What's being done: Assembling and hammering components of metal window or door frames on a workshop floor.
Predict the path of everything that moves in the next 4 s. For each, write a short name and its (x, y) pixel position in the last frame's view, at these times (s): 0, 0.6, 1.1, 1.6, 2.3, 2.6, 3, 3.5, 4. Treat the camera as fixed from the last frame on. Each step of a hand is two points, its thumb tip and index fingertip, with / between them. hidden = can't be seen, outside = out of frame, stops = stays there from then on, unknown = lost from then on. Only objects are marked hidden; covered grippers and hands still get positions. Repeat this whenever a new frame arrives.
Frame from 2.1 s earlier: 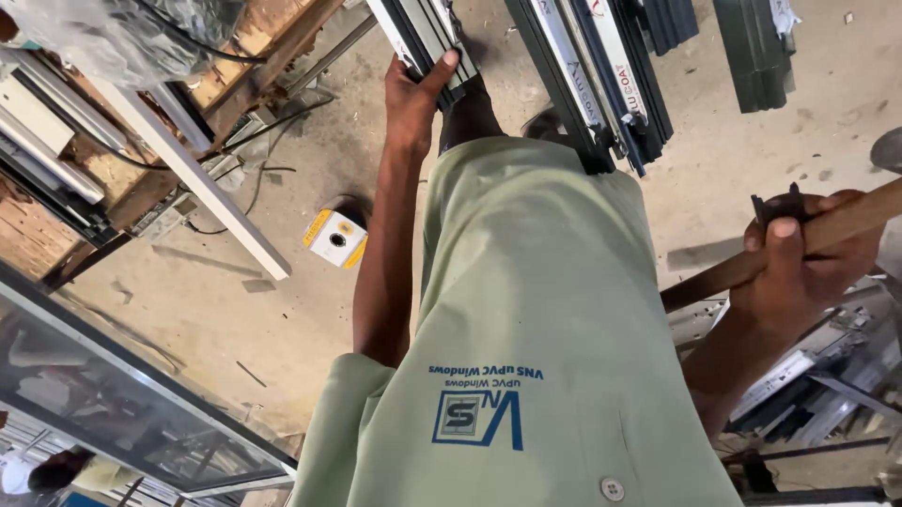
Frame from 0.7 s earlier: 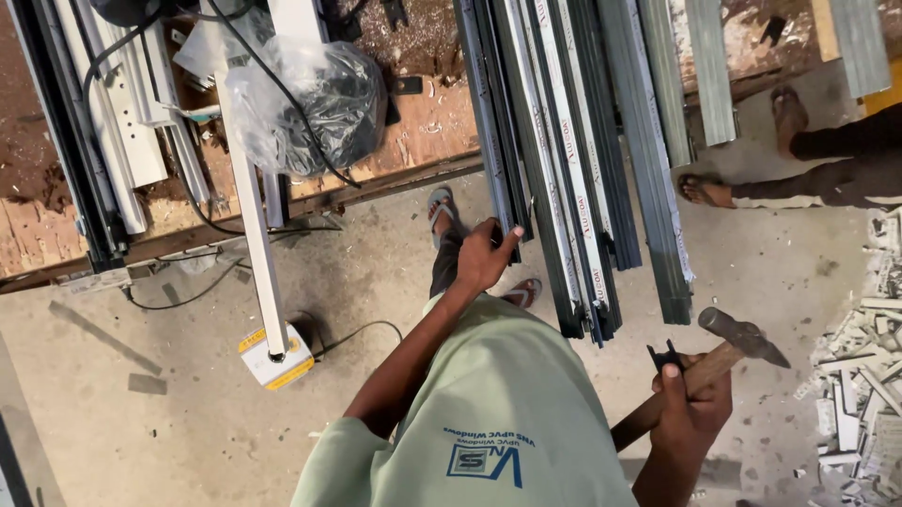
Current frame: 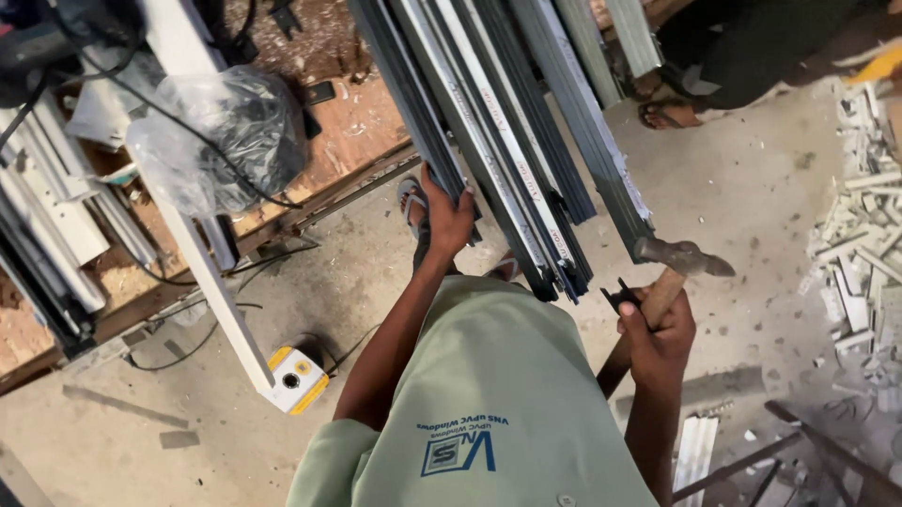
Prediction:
wooden-handled hammer: (657, 303) (557, 280) (489, 232) (412, 174) (347, 61) stops
dark metal frame profile: (402, 92) outside stops
grey-green metal profile with white film: (589, 49) (589, 49) (589, 49) (589, 49) (589, 49) (589, 49) outside outside outside
black plastic end clip: (620, 297) (524, 273) (307, 83) hidden hidden hidden hidden hidden hidden
left hand: (471, 189)/(427, 160) (526, 282)/(537, 262) (304, 87)/(307, 75) (233, 16)/outside outside/(208, 4) outside/(209, 0) outside/(222, 1) (234, 4)/(226, 15) (236, 1)/(230, 14)
right hand: (626, 303)/(642, 294) (533, 286)/(547, 261) (420, 214)/(436, 196) (353, 140)/(376, 117) (432, 39)/(458, 11) (624, 73)/(649, 68) (617, 70)/(633, 63) (598, 87)/(618, 72) (598, 84)/(619, 72)

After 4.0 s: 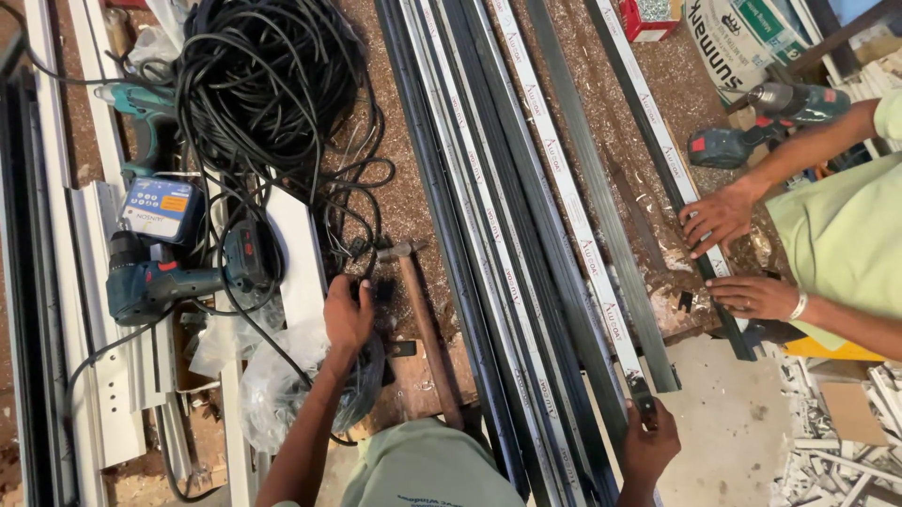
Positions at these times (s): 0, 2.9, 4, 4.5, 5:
grey-green metal profile with white film: (569, 197) hidden (636, 379) (639, 387) (647, 404)
left hand: (364, 282)/(353, 285) (372, 280)/(363, 279) (381, 275)/(375, 270) stops

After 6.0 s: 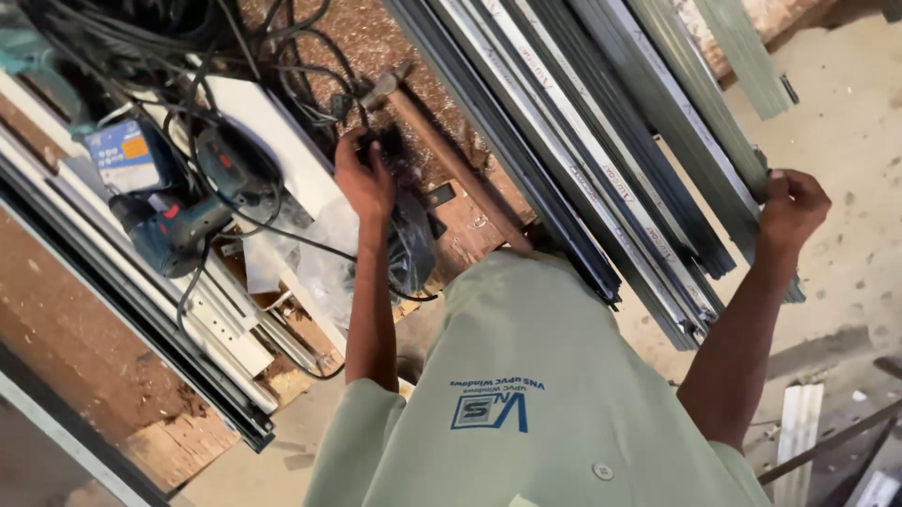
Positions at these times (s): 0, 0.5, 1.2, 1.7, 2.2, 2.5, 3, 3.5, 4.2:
wooden-handled hammer: (444, 152) (444, 152) (451, 147) (460, 181) (877, 391) outside outside outside outside
grey-green metal profile with white film: (702, 96) (691, 69) (747, 171) (747, 171) (747, 171) (747, 171) (747, 171) (747, 171) (746, 138)
black plastic end clip: hidden hidden (427, 183) (389, 247) (665, 299) (767, 339) outside outside outside
left hand: (371, 142)/(360, 130) (361, 140)/(351, 125) (423, 187)/(417, 175) (391, 250)/(377, 238) (662, 303)/(647, 286) (781, 341)/(777, 321) outside (884, 157)/(844, 151) (748, 159)/(727, 161)
right hand: (775, 177)/(776, 171) (771, 174)/(765, 166) (497, 227)/(502, 198) (524, 283)/(525, 246) (816, 410)/(846, 422) outside outside outside outside

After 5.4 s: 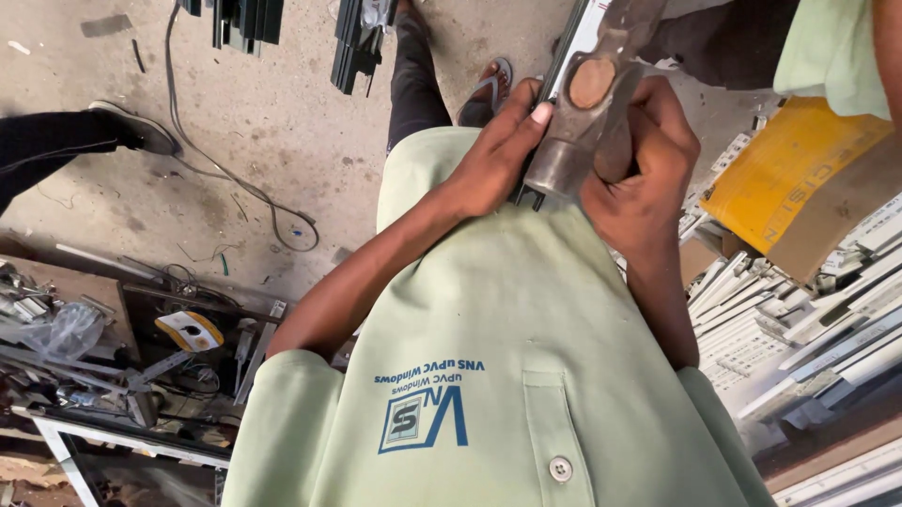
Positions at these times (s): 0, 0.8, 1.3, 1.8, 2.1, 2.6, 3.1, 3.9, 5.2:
wooden-handled hammer: (603, 120) (637, 144) (575, 173) (563, 187) (560, 202) (584, 167) (621, 171) (612, 185) (626, 158)
grey-green metal profile with white film: (571, 49) (540, 92) (520, 98) (521, 106) (520, 114) (512, 114) (515, 82) (504, 6) outside
black plastic end clip: (533, 194) (487, 213) (467, 231) (466, 236) (459, 243) (455, 233) (468, 185) hidden hidden
left hand: (545, 108)/(566, 105) (488, 137)/(516, 147) (465, 155)/(499, 173) (466, 157)/(497, 182) (464, 156)/(499, 183) (460, 154)/(497, 179) (448, 112)/(484, 91) (505, 37)/outside unknown
right hand: (576, 146)/(596, 119) (611, 190)/(632, 162) (570, 198)/(588, 165) (578, 198)/(602, 170) (575, 207)/(599, 176) (564, 224)/(587, 187) (589, 201)/(608, 192) (589, 208)/(604, 206) outside

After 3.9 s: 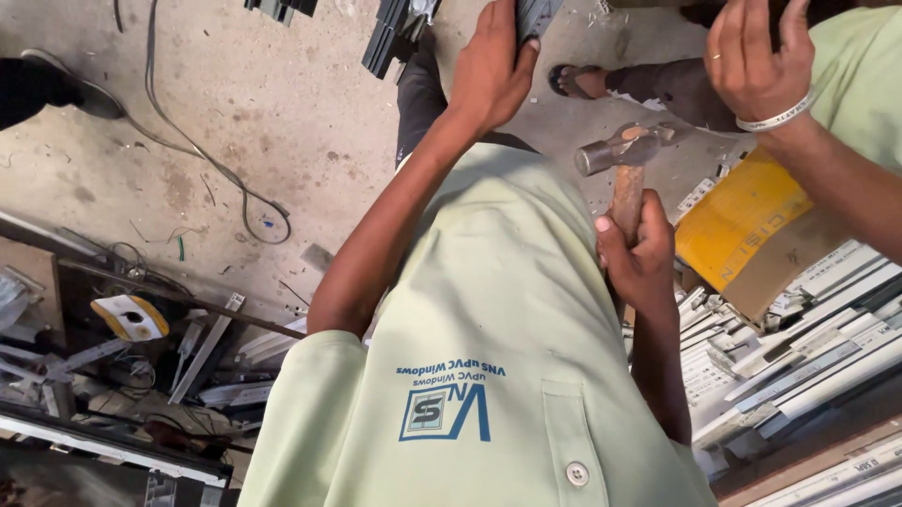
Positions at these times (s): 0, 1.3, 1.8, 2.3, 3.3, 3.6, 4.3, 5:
wooden-handled hammer: (627, 197) (638, 175) (671, 133) (686, 157) (695, 237) (703, 238) (708, 200) (650, 213)
grey-green metal profile with white film: (533, 17) outside outside outside outside outside outside hidden
grey-green metal profile with white film: hidden outside outside outside hidden hidden hidden (613, 137)
black plastic end clip: hidden hidden hidden hidden (649, 210) (653, 208) (640, 189) (599, 235)
right hand: (603, 217)/(616, 217) outside outside outside (656, 216)/(674, 205) (661, 214)/(676, 202) (655, 191)/(671, 178) (592, 230)/(614, 203)

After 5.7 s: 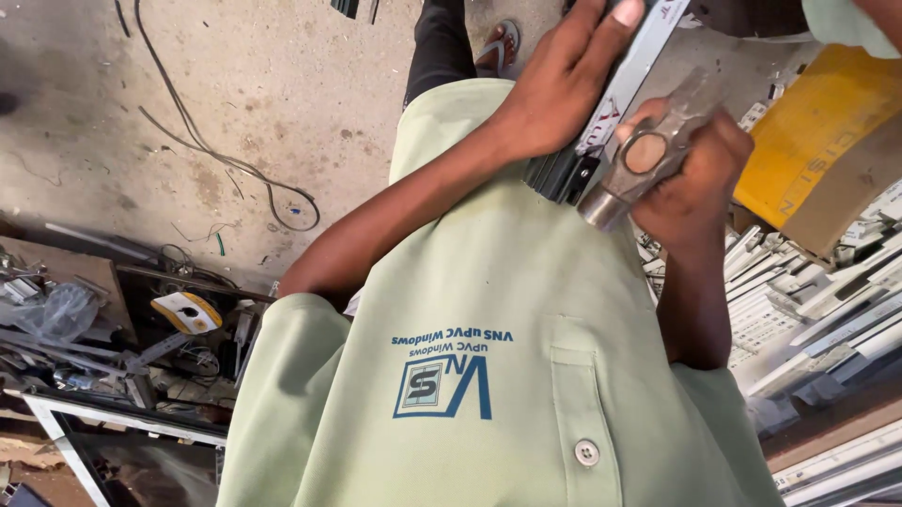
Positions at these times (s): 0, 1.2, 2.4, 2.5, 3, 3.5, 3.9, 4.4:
wooden-handled hammer: (653, 162) (684, 98) (712, 96) (719, 91) (726, 71) (721, 85) (707, 85) (708, 92)
grey-green metal profile with white film: (627, 77) (619, 75) (647, 74) (650, 72) (641, 79) (645, 81) (631, 89) (639, 87)
black plastic end clip: hidden (628, 167) (644, 172) (648, 167) (656, 158) (652, 167) stops
left hand: (622, 18)/(625, 9) (543, 196)/(548, 190) (571, 184)/(575, 175) (576, 184)/(579, 174) (565, 180)/(591, 174) (588, 180)/(596, 168) (566, 178)/(593, 165) (572, 201)/(570, 184)
right hand: (609, 136)/(631, 135) (607, 117)/(627, 88) (635, 122)/(674, 54) (640, 121)/(679, 61) (645, 113)/(682, 43) (644, 118)/(684, 60) (642, 113)/(676, 63) (640, 122)/(680, 60)

